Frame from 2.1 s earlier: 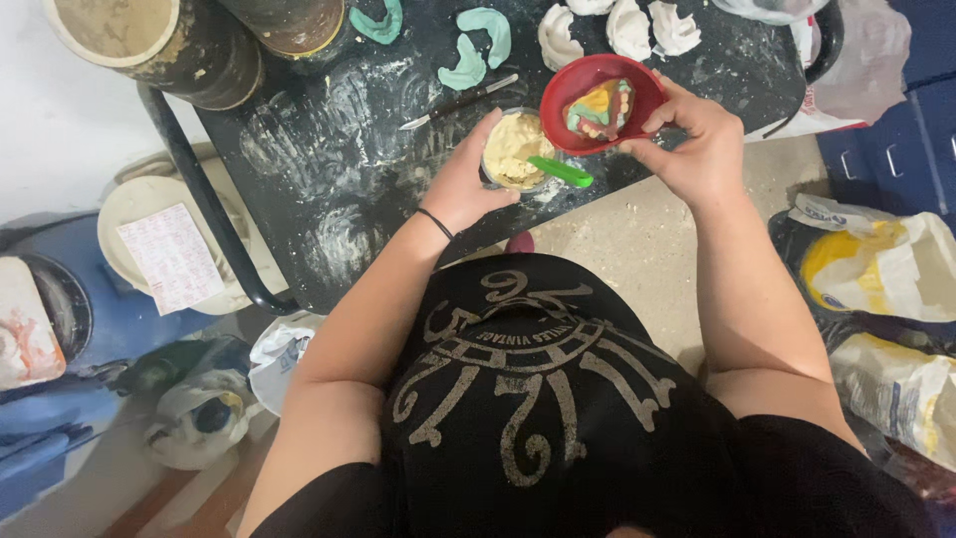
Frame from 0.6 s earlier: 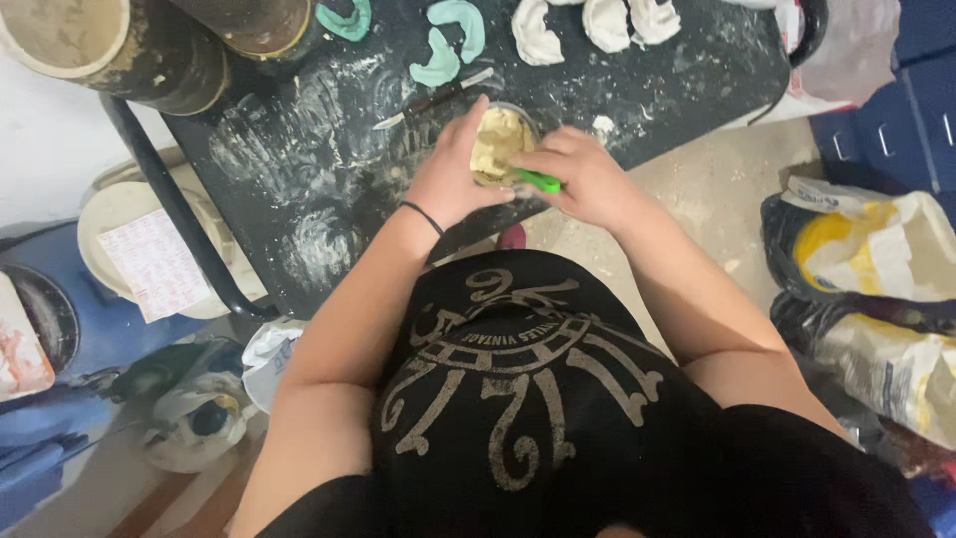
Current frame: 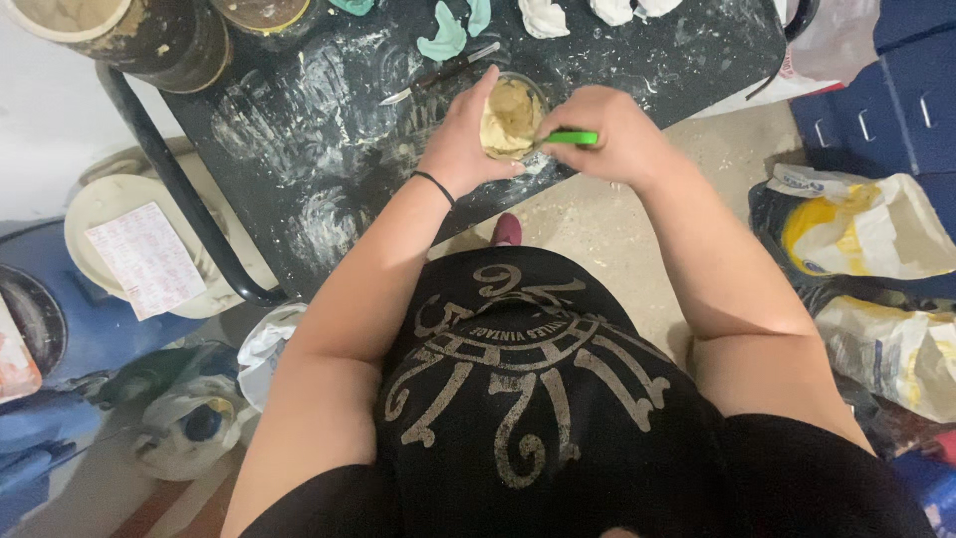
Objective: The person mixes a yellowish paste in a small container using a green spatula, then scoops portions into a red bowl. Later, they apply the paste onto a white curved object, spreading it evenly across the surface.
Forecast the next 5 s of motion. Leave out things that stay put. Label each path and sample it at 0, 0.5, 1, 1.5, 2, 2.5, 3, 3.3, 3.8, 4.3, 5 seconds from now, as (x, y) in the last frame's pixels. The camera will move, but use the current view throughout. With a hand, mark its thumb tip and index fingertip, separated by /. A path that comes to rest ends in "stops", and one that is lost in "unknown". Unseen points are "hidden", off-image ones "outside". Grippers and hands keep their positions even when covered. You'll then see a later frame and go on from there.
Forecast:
green spatula: (559, 138) (558, 114) (559, 105) (557, 118) (555, 125) (549, 124) (540, 141) stops
red bowl with dental model: hidden hidden hidden hidden hidden hidden outside outside (608, 17) (590, 85) (590, 80)
left hand: (523, 174)/(492, 68) (526, 174)/(493, 70) (526, 169)/(494, 71) (525, 172)/(495, 72) (525, 165)/(495, 73) (521, 166)/(496, 73) (506, 172)/(464, 78) (492, 172)/(448, 94) (508, 168)/(472, 85) (513, 165)/(480, 83) (516, 163)/(481, 85)
right hand: (540, 147)/(540, 145) (538, 127)/(533, 124) (536, 116)/(535, 116) (535, 124)/(533, 128) (531, 130)/(532, 133) (553, 129)/(521, 115) outside outside (619, 71)/(648, 57) (601, 135)/(629, 124) (605, 130)/(630, 118)

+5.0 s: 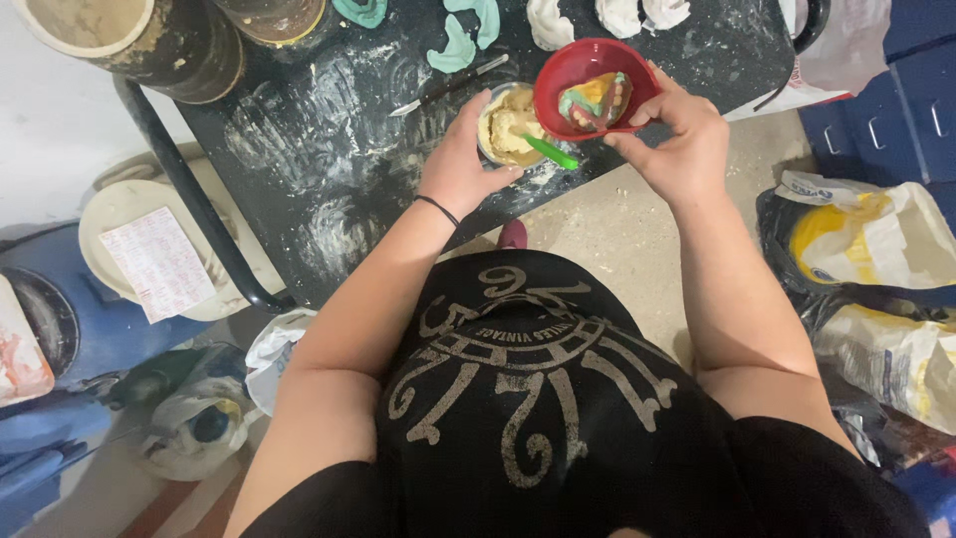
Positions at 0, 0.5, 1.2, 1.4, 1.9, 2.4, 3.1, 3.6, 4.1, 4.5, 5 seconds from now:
clear cup of yellow paste: (514, 126) (517, 128) (518, 130) (520, 128) (521, 126) (521, 121) (523, 123) (523, 122) (520, 125) (532, 111) (545, 114)
green spatula: (548, 151) (548, 151) (548, 151) (548, 151) (560, 120) (544, 132) (574, 112) (576, 119) (572, 104) (565, 110) (550, 75)
red bowl with dental model: (596, 91) outside outside hidden hidden hidden hidden hidden hidden hidden hidden
left hand: (521, 172)/(487, 95) (522, 173)/(487, 96) (526, 173)/(486, 99) (531, 180)/(491, 86) (535, 178)/(501, 84) (539, 171)/(502, 78) (535, 173)/(501, 86) (535, 175)/(501, 84) (526, 181)/(492, 77) (499, 127)/(508, 66) (515, 89)/(545, 60)
right hand: (610, 140)/(635, 129) (646, 19)/(671, 17) outside (589, 91)/(570, 26) (553, 124)/(537, 106) (514, 143)/(511, 138) (548, 121)/(547, 115) (549, 126)/(548, 126) (563, 97)/(558, 100) (602, 103)/(607, 115) (575, 41)/(583, 61)

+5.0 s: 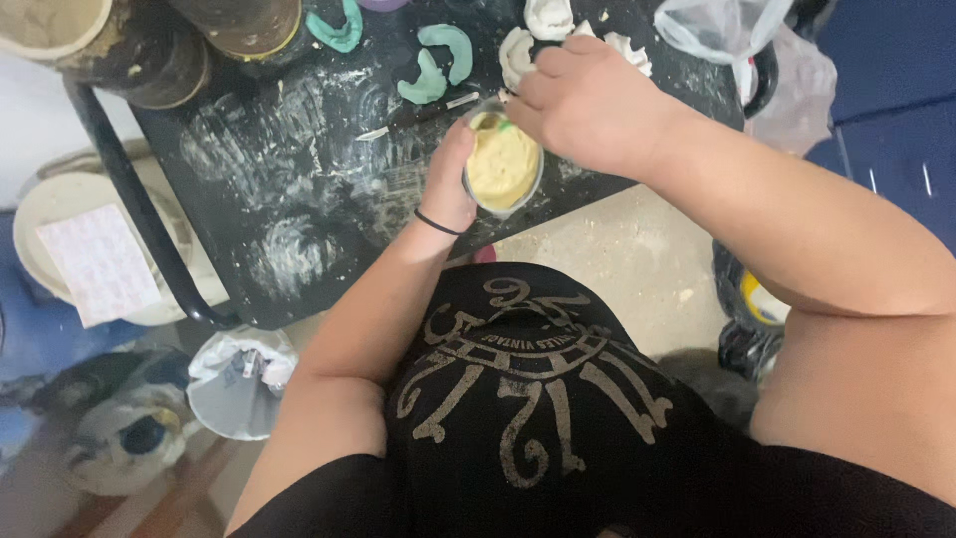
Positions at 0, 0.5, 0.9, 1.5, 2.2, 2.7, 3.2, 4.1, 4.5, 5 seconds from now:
clear cup of yellow paste: (502, 158) (468, 142) (455, 145) (447, 131) (497, 139) (517, 145) (518, 143) (534, 144) (535, 150) (545, 155)
green spatula: (508, 123) (481, 143) (476, 135) (462, 157) (519, 124) (534, 146) (546, 164) (558, 150) (570, 144) (568, 143)
left hand: (471, 134)/(505, 107) (435, 119)/(459, 91) (414, 113)/(449, 98) (398, 105)/(437, 101) (451, 113)/(485, 105) (477, 123)/(511, 116) (475, 119)/(511, 116) (498, 118)/(519, 121) (496, 123)/(536, 112) (507, 124)/(546, 118)
right hand: (531, 95)/(538, 115) (532, 152)/(526, 152) (508, 151)/(517, 158) (493, 165)/(500, 179) (527, 140)/(559, 146) (586, 155)/(580, 164) (573, 169)/(586, 187) (602, 175)/(606, 191) (613, 149)/(615, 177) (605, 151)/(614, 174)

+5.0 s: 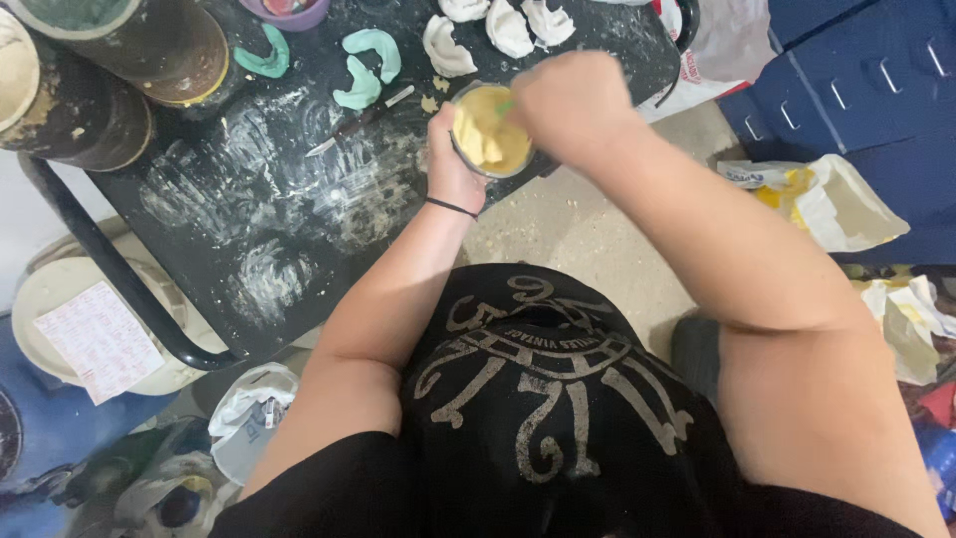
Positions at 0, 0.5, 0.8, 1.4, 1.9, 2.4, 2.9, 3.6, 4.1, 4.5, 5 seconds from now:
clear cup of yellow paste: (491, 129) (486, 128) (491, 131) (498, 133) (496, 136) (491, 135) (496, 137) (509, 135) stops
green spatula: (505, 106) (499, 126) (502, 121) (518, 112) (512, 132) (512, 159) (531, 147) (519, 126) (518, 148) (534, 101) (522, 130)
left hand: (445, 106)/(484, 94) (442, 106)/(475, 104) (447, 106)/(479, 97) (451, 112)/(490, 108) (451, 110)/(485, 111) (445, 107)/(482, 101) (452, 108)/(486, 98) (468, 104)/(499, 108) (459, 101)/(484, 107) (468, 100)/(504, 101) (467, 101)/(498, 87)
right hand: (541, 105)/(554, 124) (549, 130)/(552, 147) (531, 111)/(555, 135) (529, 118)/(558, 117) (558, 141)/(557, 146) (555, 168)/(562, 172) (583, 166)/(584, 179) (567, 137)/(570, 143) (559, 160)/(569, 169) (549, 102)/(578, 114) (535, 129)/(569, 140)

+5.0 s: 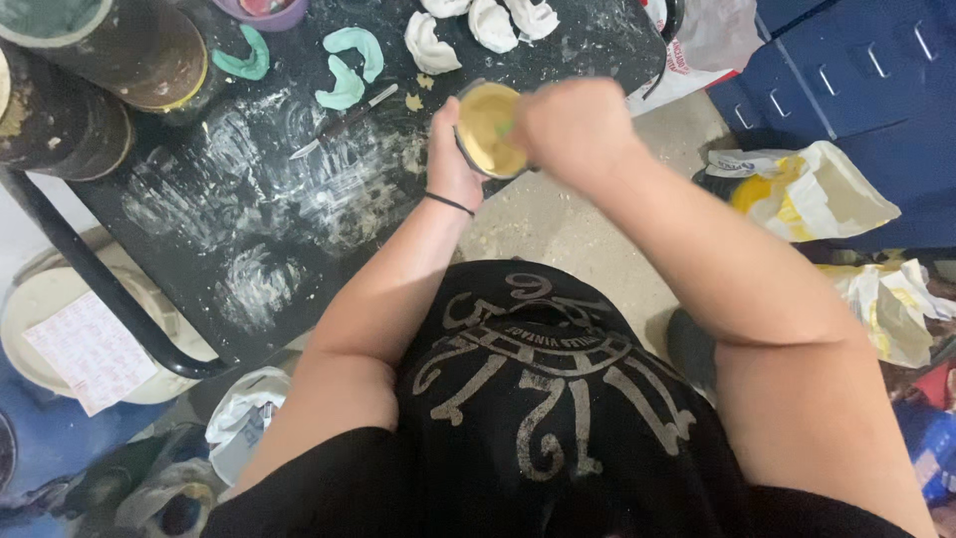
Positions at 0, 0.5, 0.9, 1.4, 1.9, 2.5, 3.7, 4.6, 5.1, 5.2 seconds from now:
clear cup of yellow paste: (493, 129) (473, 119) (491, 126) (495, 126) (489, 136) (500, 129) stops
green spatula: (506, 129) (535, 136) (559, 130) (547, 143) (548, 139) (599, 104) (697, 45) (556, 121) (530, 151) (529, 157)
white curved dental impression: (532, 16) (532, 16) (532, 16) (532, 16) (532, 16) (532, 16) (575, 78) (414, 106) (445, 131) (443, 130)
left hand: (450, 101)/(482, 86) (421, 96)/(460, 85) (437, 90)/(480, 75) (444, 90)/(481, 73) (445, 106)/(469, 86) (472, 109)/(423, 45) (561, 121)/outside (409, 126)/(416, 128) (442, 145)/(448, 143) (441, 145)/(448, 142)
right hand: (520, 127)/(554, 137) (538, 136)/(578, 143) (584, 124)/(562, 121) (561, 144)/(580, 174) (569, 140)/(539, 173) (609, 119)/(562, 128) (608, 102)/(638, 105) (578, 144)/(582, 112) (535, 162)/(532, 149) (538, 165)/(535, 154)

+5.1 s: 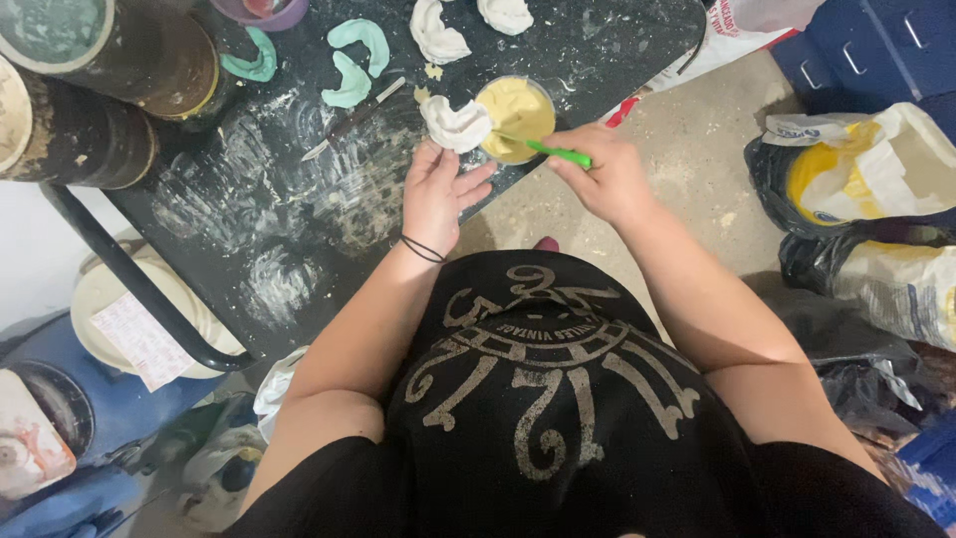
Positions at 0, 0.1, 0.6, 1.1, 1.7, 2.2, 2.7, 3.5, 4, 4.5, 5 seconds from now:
green spatula: (542, 146) (542, 152) (572, 129) (584, 147) (582, 135) (595, 122) (557, 113) stops
white curved dental impression: (454, 126) (452, 125) (437, 118) (504, 114) (493, 107) (480, 111) (485, 151) (494, 152) stops
left hand: (448, 144)/(456, 140) (447, 144)/(455, 139) (434, 143)/(439, 145) (492, 144)/(493, 142) (479, 140)/(482, 133) (465, 140)/(468, 137) (473, 174)/(484, 185) (481, 174)/(486, 183) (477, 173)/(485, 179) (479, 172)/(484, 180) (480, 170)/(478, 194)
right hand: (548, 158)/(544, 143) (552, 160)/(548, 148) (625, 125)/(609, 127) (596, 178)/(600, 153) (602, 153)/(603, 135) (609, 136)/(610, 120) (557, 103)/(558, 112) (553, 98)/(558, 109) stops

